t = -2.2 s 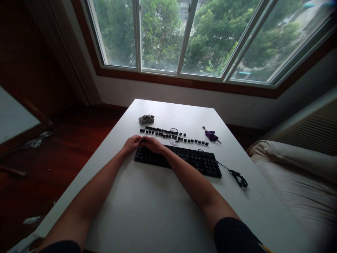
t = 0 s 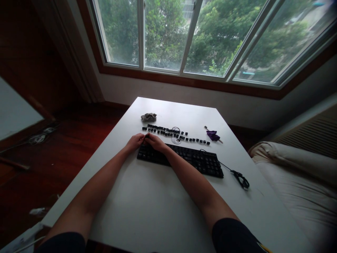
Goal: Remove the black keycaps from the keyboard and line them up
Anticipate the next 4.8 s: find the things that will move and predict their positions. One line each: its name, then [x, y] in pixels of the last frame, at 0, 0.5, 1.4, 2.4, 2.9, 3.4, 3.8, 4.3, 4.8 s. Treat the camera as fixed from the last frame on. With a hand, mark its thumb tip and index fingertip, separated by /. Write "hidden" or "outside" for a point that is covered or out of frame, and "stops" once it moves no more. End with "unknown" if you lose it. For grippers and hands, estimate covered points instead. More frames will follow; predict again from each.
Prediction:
black wire keycap puller: [147, 136] [145, 138] [150, 137] [157, 134] stops
wide black keycap: hidden hidden [145, 139] [137, 134] [144, 131] stops
left hand: [144, 140]/[145, 142] [144, 141]/[146, 144] [148, 142]/[149, 138] [142, 135]/[141, 133] [145, 133]/[144, 130] [143, 133]/[145, 131] [142, 132]/[143, 130] [147, 149]/[147, 147] [140, 132]/[145, 131]
right hand: [146, 139]/[145, 140] [146, 140]/[144, 140] [152, 134]/[151, 133] [158, 131]/[157, 131] stops

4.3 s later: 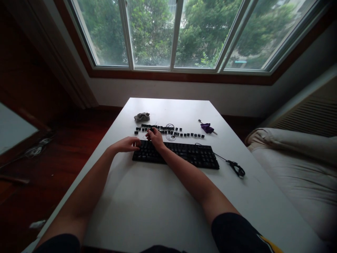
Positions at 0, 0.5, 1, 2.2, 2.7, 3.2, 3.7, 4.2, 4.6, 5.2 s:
black wire keycap puller: [151, 132] [150, 132] [150, 132] [150, 132] [150, 130] [151, 130] [151, 132] [149, 132] [143, 134] [141, 140]
left hand: [139, 149]/[140, 147] [130, 133]/[136, 131] [132, 135]/[134, 135] [132, 138]/[134, 135] [134, 139]/[136, 136] [134, 138]/[135, 135] [137, 141]/[139, 140] [139, 144]/[141, 143] stops
right hand: [149, 130]/[148, 132] [148, 130]/[148, 132] [147, 131]/[147, 132] [147, 132]/[147, 133] [148, 132]/[149, 129] [147, 131]/[149, 127] [146, 131]/[148, 131] [146, 131]/[148, 131] [142, 137]/[144, 138] [142, 145]/[140, 143]

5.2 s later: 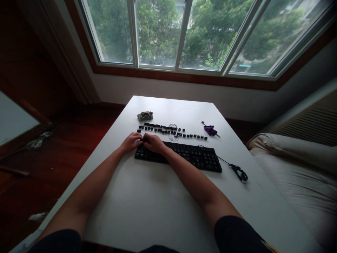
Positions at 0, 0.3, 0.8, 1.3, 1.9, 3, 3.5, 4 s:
black wire keycap puller: [144, 138] [146, 138] [150, 137] [149, 136] [148, 134] [154, 131] [154, 130] [156, 126]
small black keycap: hidden hidden hidden [147, 140] [145, 137] [143, 130] stops
left hand: [142, 142]/[144, 140] [142, 142]/[144, 140] [142, 142]/[144, 141] [146, 143]/[148, 140] [146, 140]/[148, 139] [144, 131]/[146, 130] stops
right hand: [145, 143]/[144, 141] [145, 138]/[146, 140] [151, 132]/[151, 135] [148, 133]/[148, 136] [147, 134]/[147, 137] [154, 128]/[153, 133] [154, 128]/[153, 133] [153, 127]/[155, 122]

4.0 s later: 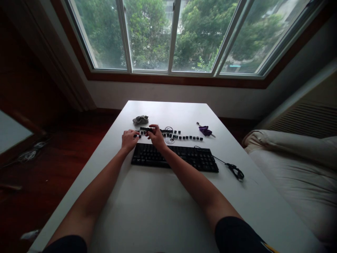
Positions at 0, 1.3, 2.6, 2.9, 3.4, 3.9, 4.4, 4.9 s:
black wire keycap puller: [151, 131] [142, 145] [144, 144] [146, 146] [152, 147] [155, 144] stops
left hand: [138, 137]/[140, 134] [142, 140]/[143, 140] [142, 140]/[143, 140] [141, 140]/[143, 140] [142, 140]/[143, 141] [145, 143]/[150, 142] [148, 144]/[152, 141] [149, 142]/[153, 142]
right hand: [148, 132]/[150, 127] [145, 148]/[142, 146] [146, 145]/[145, 145] [148, 148]/[146, 148] [152, 147]/[152, 148] [158, 143]/[158, 143] stops

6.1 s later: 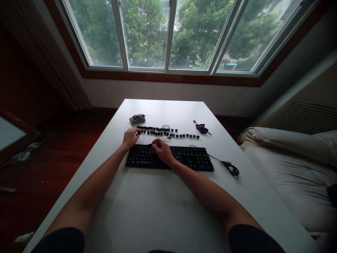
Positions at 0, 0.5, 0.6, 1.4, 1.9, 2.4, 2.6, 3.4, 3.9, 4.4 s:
black wire keycap puller: [151, 145] [151, 145] [151, 145] [153, 141] [149, 140] [146, 141] [142, 147] [151, 143] [150, 143] [154, 142]
left hand: [138, 135]/[142, 132] [141, 135]/[143, 133] [140, 136]/[142, 134] [143, 138]/[145, 138] [144, 146]/[147, 145] [144, 147]/[150, 146] [146, 147]/[148, 148] [147, 146]/[150, 146] stops
right hand: [153, 145]/[152, 145] [153, 145]/[153, 145] [153, 145]/[152, 145] [156, 139]/[156, 140] [148, 140]/[149, 141] [145, 142]/[145, 143] [141, 150]/[141, 150] [151, 144]/[152, 145] [150, 145]/[152, 147] [157, 139]/[158, 141]

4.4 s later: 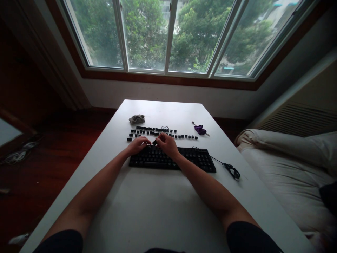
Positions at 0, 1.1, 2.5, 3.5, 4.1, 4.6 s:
small black keycap: [149, 144] [149, 141] [142, 136] [143, 137] [143, 137] hidden
left hand: [147, 144]/[151, 145] [150, 143]/[153, 141] [142, 137]/[144, 135] stops

